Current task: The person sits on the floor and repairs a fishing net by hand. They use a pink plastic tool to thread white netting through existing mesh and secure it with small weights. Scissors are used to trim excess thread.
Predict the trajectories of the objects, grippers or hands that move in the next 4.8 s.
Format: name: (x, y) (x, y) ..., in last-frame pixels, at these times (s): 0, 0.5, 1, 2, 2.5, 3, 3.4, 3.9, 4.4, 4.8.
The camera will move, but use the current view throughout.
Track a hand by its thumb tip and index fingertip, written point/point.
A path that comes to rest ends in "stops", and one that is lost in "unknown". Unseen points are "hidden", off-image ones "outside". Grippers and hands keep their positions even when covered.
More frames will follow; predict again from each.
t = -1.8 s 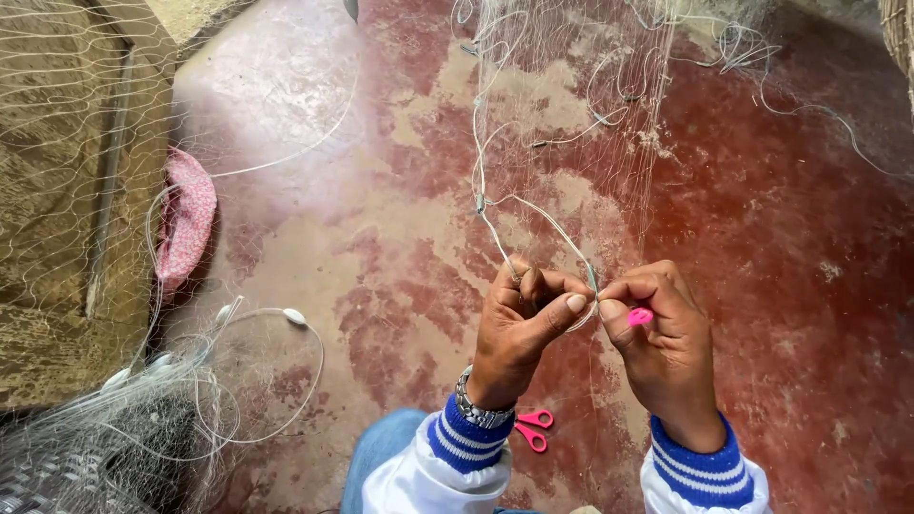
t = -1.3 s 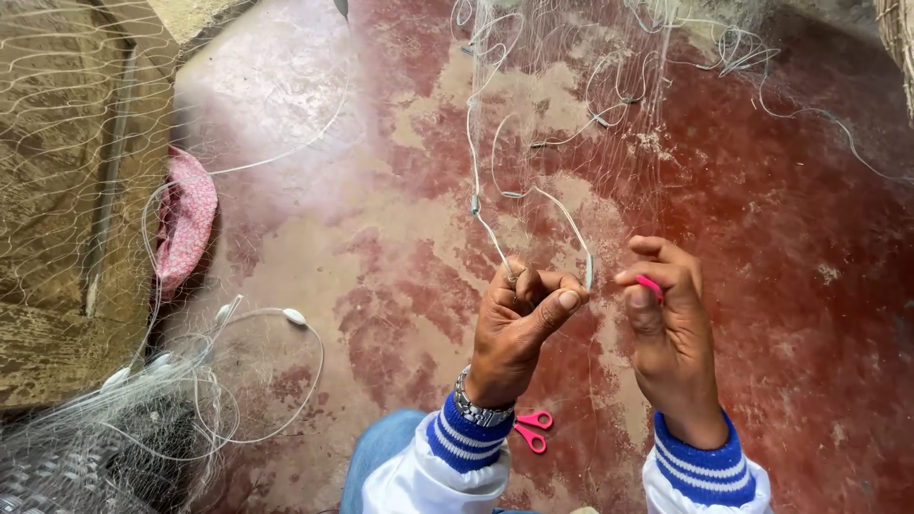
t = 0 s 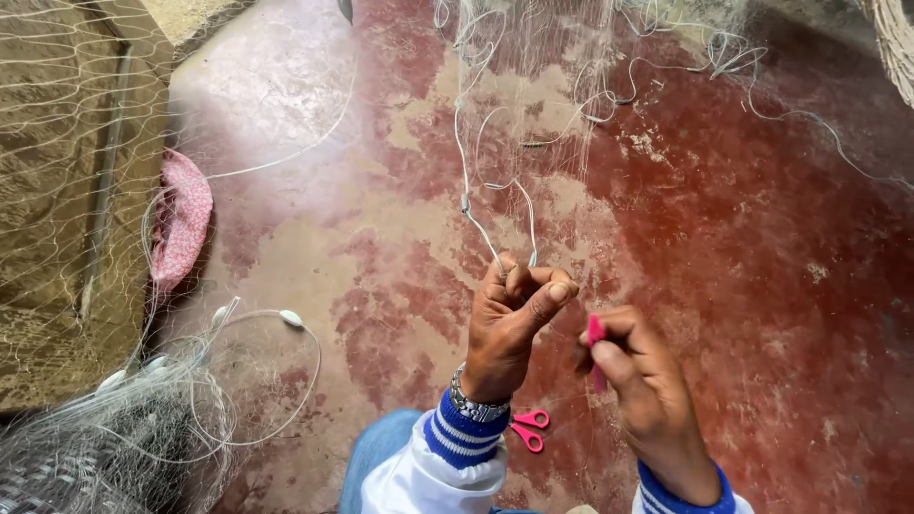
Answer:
pink plastic netting needle: (597, 350) (633, 329) (831, 476) (783, 505) outside outside outside (710, 493) (773, 473) (648, 428)
fishing net with white weighted cord: (483, 231) (490, 233) (483, 228) (774, 423) outside outside (686, 400) (598, 369) (606, 366) (587, 381)
left hand: (557, 297)/(517, 289) (566, 304)/(521, 298) (558, 296)/(513, 295) (740, 417)/(703, 427) outside outside (691, 497)/outside (629, 446)/(607, 476) (645, 436)/(605, 454) (612, 453)/(591, 460)
right hand: (605, 347)/(581, 343) (643, 328)/(631, 301) (821, 482)/(800, 441) outside outside outside outside outside (758, 494)/(786, 453) (650, 433)/(678, 418)

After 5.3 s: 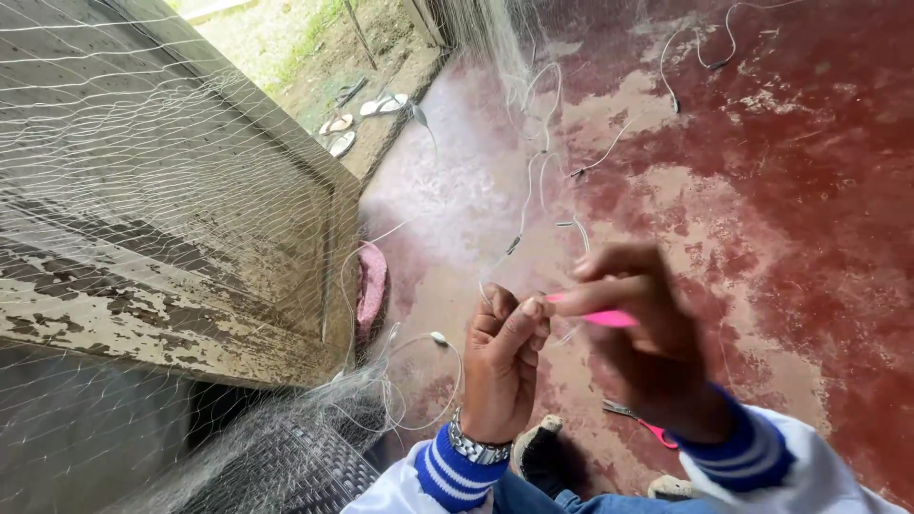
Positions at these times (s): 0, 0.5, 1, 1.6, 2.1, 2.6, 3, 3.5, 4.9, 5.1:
pink plastic netting needle: (597, 314) (765, 330) (604, 342) (598, 339) (582, 337) (560, 360) (623, 389) (557, 322) (572, 357) (586, 360)
fishing net with white weighted cord: (493, 267) (459, 270) (465, 273) (467, 279) (490, 289) (510, 290) (493, 274) (491, 281) (513, 273) (515, 274)
left hand: (529, 310)/(503, 320) (493, 301)/(476, 303) (487, 300)/(475, 300) (499, 318)/(501, 307) (536, 352)/(522, 348) (576, 368)/(542, 354) (528, 311)/(526, 333) (515, 322)/(528, 327) (566, 324)/(531, 341) (566, 343)/(532, 343)
right hand: (576, 321)/(568, 309) (749, 352)/(718, 323) (612, 361)/(589, 345) (615, 349)/(603, 331) (604, 350)/(604, 335) (567, 356)/(552, 337) (622, 384)/(609, 363) (578, 320)/(565, 305) (577, 349)/(561, 338) (619, 337)/(609, 335)

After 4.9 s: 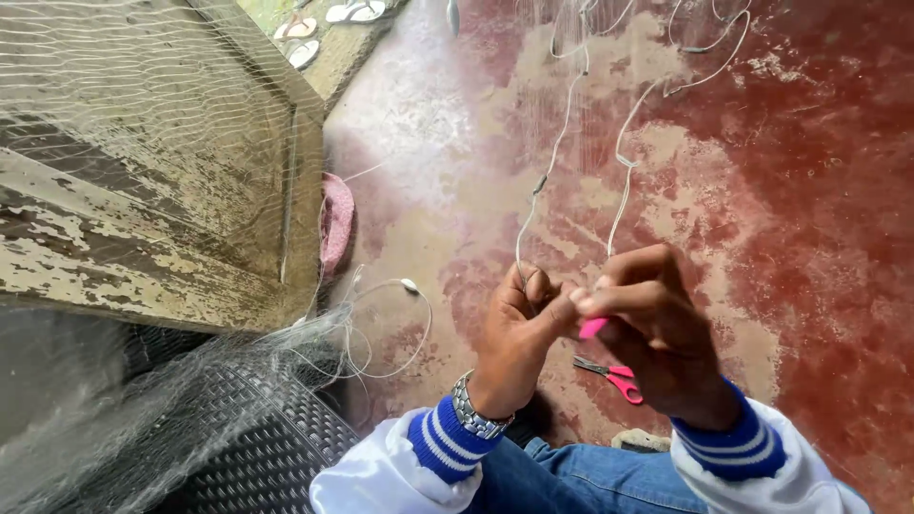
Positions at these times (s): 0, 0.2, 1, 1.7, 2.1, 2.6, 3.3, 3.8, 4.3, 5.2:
pink plastic netting needle: (593, 327) (615, 332) (581, 336) (719, 221) (706, 153) (726, 123) (519, 396) (559, 250) (525, 288) (646, 300)
fishing net with white weighted cord: (524, 227) (529, 228) (513, 224) (500, 225) (480, 220) (466, 224) (465, 224) (464, 226) (476, 226) (472, 221)
left hand: (579, 289)/(536, 304) (580, 310)/(540, 306) (543, 284)/(519, 289) (541, 282)/(523, 286) (549, 273)/(515, 268) (548, 263)/(514, 266) (539, 256)/(518, 263) (509, 242)/(516, 262) (533, 250)/(522, 263) (555, 268)/(523, 262)
right hand: (599, 318)/(582, 305) (656, 309)/(645, 306) (582, 350)/(581, 332) (755, 232)/(766, 198) (730, 152)/(761, 102) (756, 77)/(774, 18) (542, 405)/(528, 384) (558, 257)/(567, 244) (520, 296)/(514, 280) (670, 285)/(630, 246)

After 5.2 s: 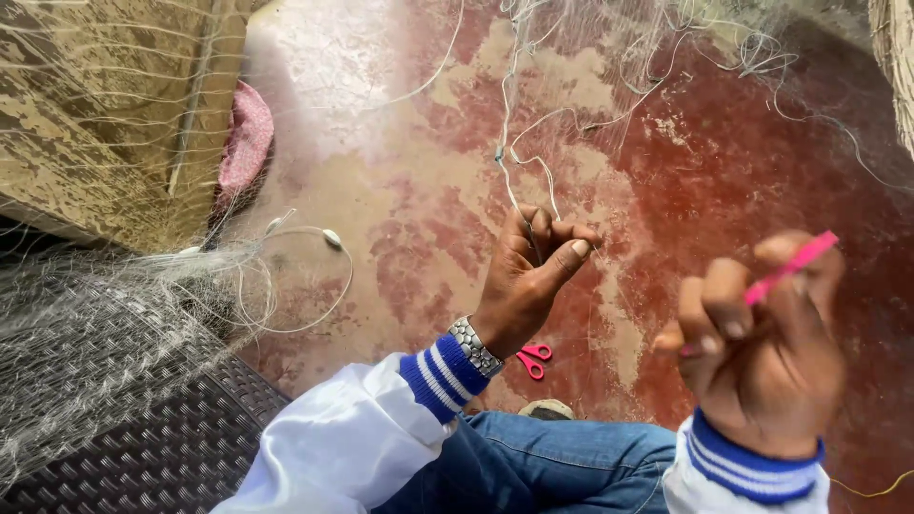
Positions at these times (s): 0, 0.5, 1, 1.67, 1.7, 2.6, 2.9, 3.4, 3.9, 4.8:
pink plastic netting needle: (764, 288) (626, 222) (684, 260) (733, 216) (731, 210) (628, 167) (631, 158) (585, 217) (586, 303) (709, 254)
fishing net with white weighted cord: (507, 183) (504, 185) (506, 173) (511, 169) (510, 169) (507, 170) (506, 165) (520, 166) (504, 164) (506, 160)
left hand: (580, 252)/(546, 239) (546, 219)/(536, 209) (541, 180)/(555, 172) (546, 205)/(552, 195) (546, 206)/(550, 196) (551, 209)/(562, 203) (552, 207)/(563, 201) (563, 209)/(567, 195) (538, 190)/(546, 194) (548, 200)/(558, 193)
right hand: (791, 280)/(772, 240) (607, 231)/(593, 222) (677, 257)/(663, 250) (712, 226)/(711, 211) (711, 222)/(712, 210) (641, 163)/(650, 153) (642, 150)/(652, 142) (579, 230)/(577, 195) (582, 309)/(583, 290) (735, 290)/(725, 255)

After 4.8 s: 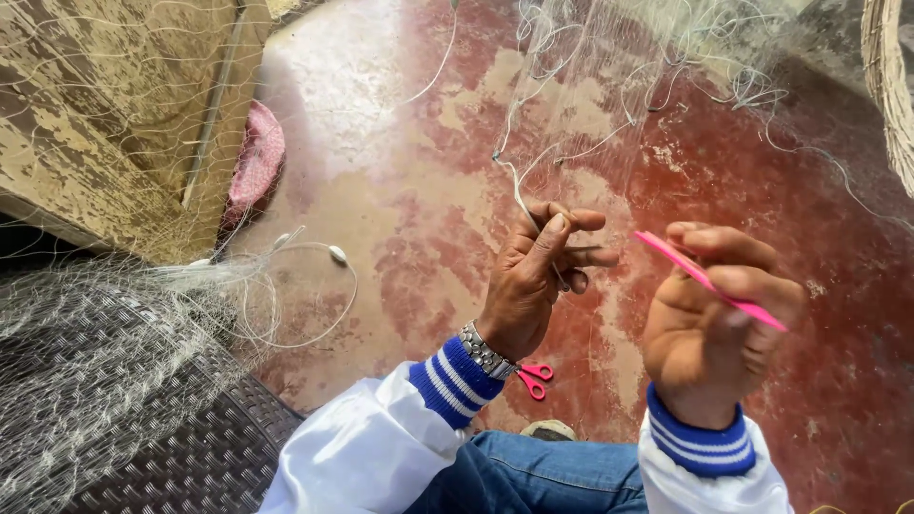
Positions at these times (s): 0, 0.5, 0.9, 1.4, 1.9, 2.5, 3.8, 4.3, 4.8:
pink plastic netting needle: (710, 281) (651, 383) (705, 362) (703, 323) (607, 233) (609, 239) (799, 281) (665, 247) (607, 237)
fishing net with white weighted cord: (516, 186) (515, 187) (515, 188) (516, 188) (514, 192) (518, 189) (526, 191) (535, 191) (539, 192)
left hand: (555, 225)/(563, 218) (554, 224)/(564, 221) (582, 245)/(568, 218) (578, 235)/(575, 224) (574, 219)/(565, 225) (571, 217)/(567, 228) (552, 217)/(565, 239) (562, 219)/(567, 240) (563, 212)/(569, 255)
right hand: (734, 315)/(724, 283) (638, 377)/(638, 359) (667, 376)/(693, 346) (728, 340)/(698, 312) (612, 237)/(608, 224) (608, 240)/(599, 227) (846, 281)/(805, 267) (661, 249)/(662, 229) (605, 240)/(606, 219)

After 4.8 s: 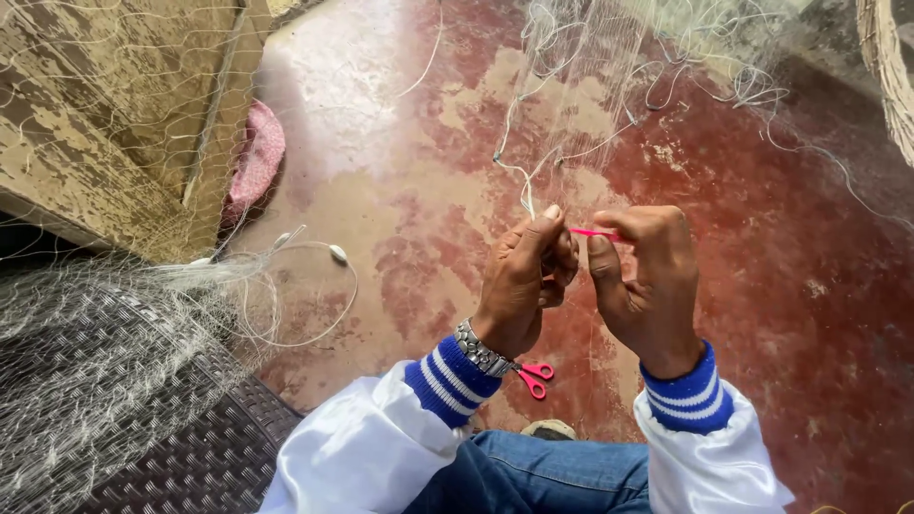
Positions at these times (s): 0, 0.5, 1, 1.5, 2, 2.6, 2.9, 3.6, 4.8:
pink plastic netting needle: (597, 234) (582, 237) (761, 237) (752, 276) (694, 276) (570, 273) (563, 272) (590, 248) (655, 287)
fishing net with white weighted cord: (528, 190) (536, 193) (529, 193) (529, 194) (487, 182) (471, 208) (470, 214) (471, 210) (488, 208)
left hand: (553, 210)/(559, 253) (567, 218)/(575, 249) (555, 222)/(553, 250) (562, 227)/(559, 253) (516, 202)/(535, 199) (490, 248)/(519, 262) (506, 263)/(514, 258) (517, 247)/(516, 257) (550, 278)/(531, 257)
right hand: (594, 237)/(596, 216) (575, 239)/(569, 214) (789, 252)/(784, 225) (761, 287)/(744, 267) (701, 289)/(692, 265) (591, 288)/(580, 260) (577, 280)/(577, 249) (576, 246)/(571, 233) (674, 317)/(656, 285)

